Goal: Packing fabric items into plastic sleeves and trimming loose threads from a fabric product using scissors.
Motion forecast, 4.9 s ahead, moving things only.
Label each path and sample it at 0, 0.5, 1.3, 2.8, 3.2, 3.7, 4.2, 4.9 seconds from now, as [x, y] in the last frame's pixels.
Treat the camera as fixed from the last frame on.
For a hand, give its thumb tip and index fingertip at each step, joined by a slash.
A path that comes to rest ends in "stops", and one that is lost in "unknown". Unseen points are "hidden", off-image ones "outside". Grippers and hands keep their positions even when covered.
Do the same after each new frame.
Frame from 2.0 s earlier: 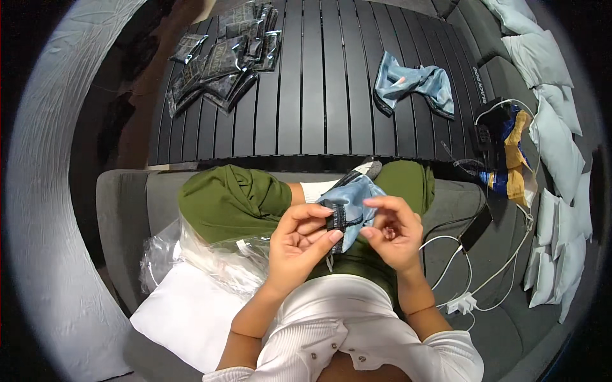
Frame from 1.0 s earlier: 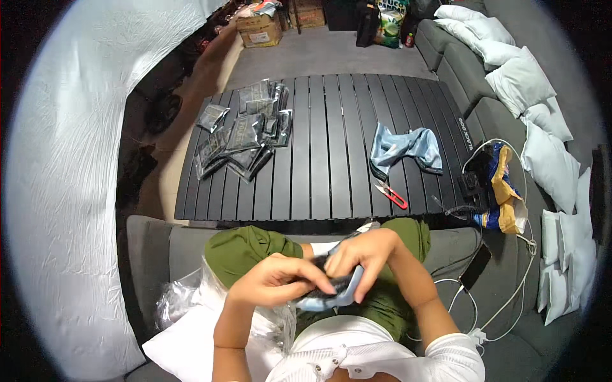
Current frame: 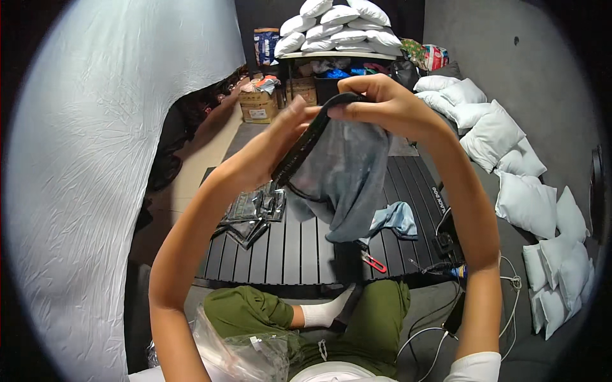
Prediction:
light blue fabric arm sleeve with black cuffs: [342, 172] [324, 281] [327, 307] [322, 306] [318, 235] [287, 211] [289, 278] [309, 269]
left hand: [319, 123]/[331, 125] [262, 252]/[238, 255] [290, 300]/[304, 297] [265, 313]/[262, 312] [297, 209]/[292, 216] [248, 141]/[262, 145] [205, 242]/[214, 249] [238, 263]/[234, 259]
right hand: [333, 119]/[341, 119] [406, 254]/[403, 248] [360, 283]/[361, 287] [385, 283]/[364, 277] [315, 185]/[312, 176] [362, 285]/[345, 290] [372, 262]/[377, 253] [364, 259]/[372, 256]

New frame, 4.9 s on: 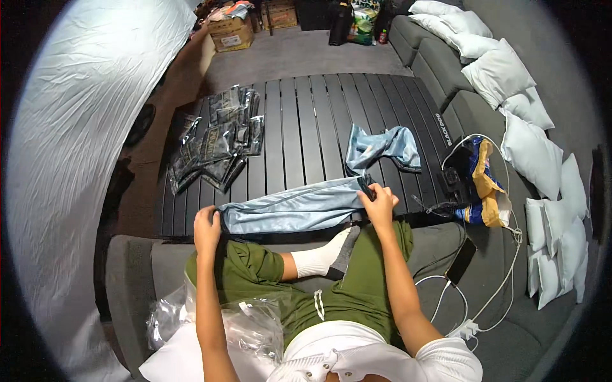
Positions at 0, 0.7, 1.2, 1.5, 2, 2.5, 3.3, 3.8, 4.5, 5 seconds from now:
light blue fabric arm sleeve with black cuffs: [295, 209] [365, 257] [337, 269] [355, 268] [339, 275] [334, 283] [330, 254] [327, 254] [318, 254] [318, 254]
red thread snips: [368, 197] [368, 197] [368, 197] [368, 197] [368, 197] [368, 197] [376, 194] [369, 215] [347, 270] [345, 270]
left hand: [214, 213]/[209, 208] [369, 231]/[368, 234] [352, 244]/[343, 252] [323, 287]/[290, 278] [318, 287]/[300, 289] [320, 294]/[313, 299] [318, 263]/[325, 263] [317, 267]/[322, 260] [308, 268]/[318, 265] [304, 266]/[319, 266]
right hand: [358, 194]/[368, 190] [414, 221]/[404, 228] [370, 257]/[361, 246] [432, 236]/[405, 234] [371, 251]/[372, 257] [361, 267]/[341, 254] [378, 201]/[385, 195] [378, 238]/[371, 248] [337, 281]/[355, 270] [336, 280]/[357, 272]

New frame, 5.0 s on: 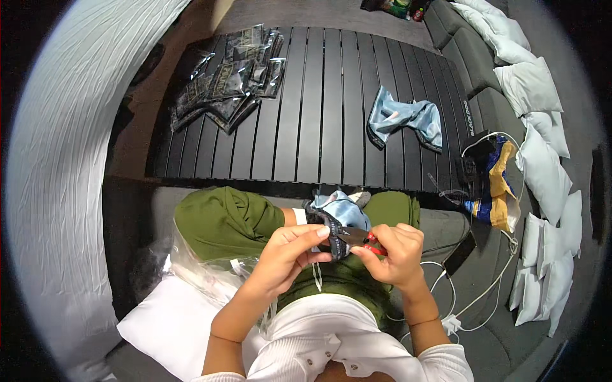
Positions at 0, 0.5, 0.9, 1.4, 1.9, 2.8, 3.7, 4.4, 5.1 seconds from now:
light blue fabric arm sleeve with black cuffs: [338, 216] [341, 217] [342, 219] [350, 224] [339, 224] [335, 251] [340, 231] [323, 246] [341, 247]
red thread snips: [366, 240] [369, 241] [370, 242] [399, 234] [426, 213] hidden hidden [399, 184] [399, 184]
left hand: [321, 228]/[336, 231] [324, 230]/[337, 232] [325, 228]/[338, 231] [329, 226]/[341, 230] [316, 218]/[317, 228] [334, 288]/[304, 278] [317, 242]/[300, 246] [344, 297]/[334, 287] [328, 220]/[330, 221]
right hand: [352, 249]/[376, 244] [357, 250]/[382, 245] [359, 248]/[384, 246] [377, 250]/[397, 238] [424, 208]/[406, 219] [373, 279]/[391, 244] [395, 185]/[400, 192] [336, 249]/[325, 236] [395, 259]/[380, 251]

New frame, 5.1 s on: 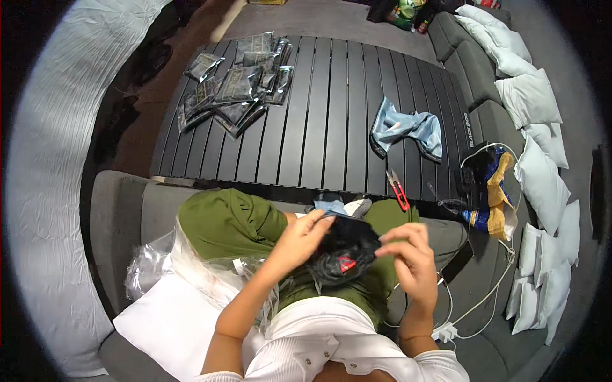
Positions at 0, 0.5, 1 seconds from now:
light blue fabric arm sleeve with black cuffs: [342, 248] [374, 227] [372, 194]
left hand: [331, 222]/[332, 224] [422, 328]/[419, 319] [416, 277]/[411, 271]
right hand: [394, 261]/[381, 253] [378, 218]/[389, 210] [373, 114]/[359, 114]

